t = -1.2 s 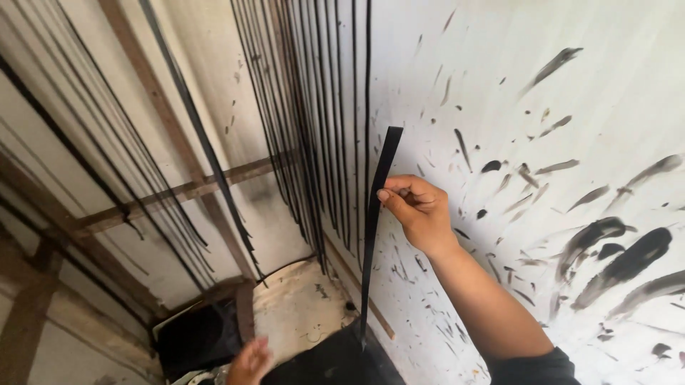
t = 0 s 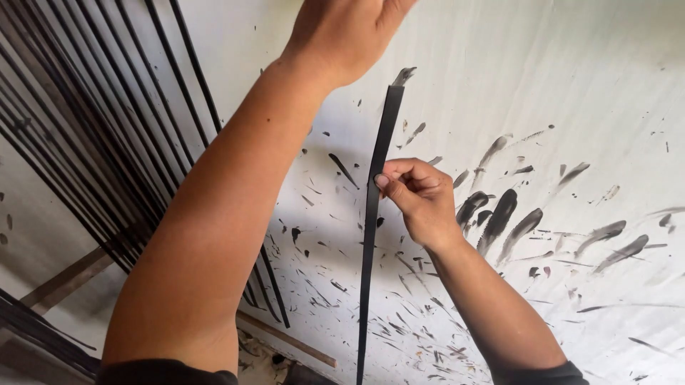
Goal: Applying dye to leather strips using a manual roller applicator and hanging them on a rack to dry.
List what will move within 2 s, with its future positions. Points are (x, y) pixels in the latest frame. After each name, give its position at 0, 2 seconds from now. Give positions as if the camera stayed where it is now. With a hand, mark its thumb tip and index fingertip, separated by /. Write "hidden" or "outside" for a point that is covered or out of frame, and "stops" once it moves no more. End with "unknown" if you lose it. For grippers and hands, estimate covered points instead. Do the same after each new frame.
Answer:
black leather strip: (370, 230) (374, 187)
left hand: outside/(371, 6) outside
right hand: (382, 179)/(383, 176) (387, 106)/(395, 82)

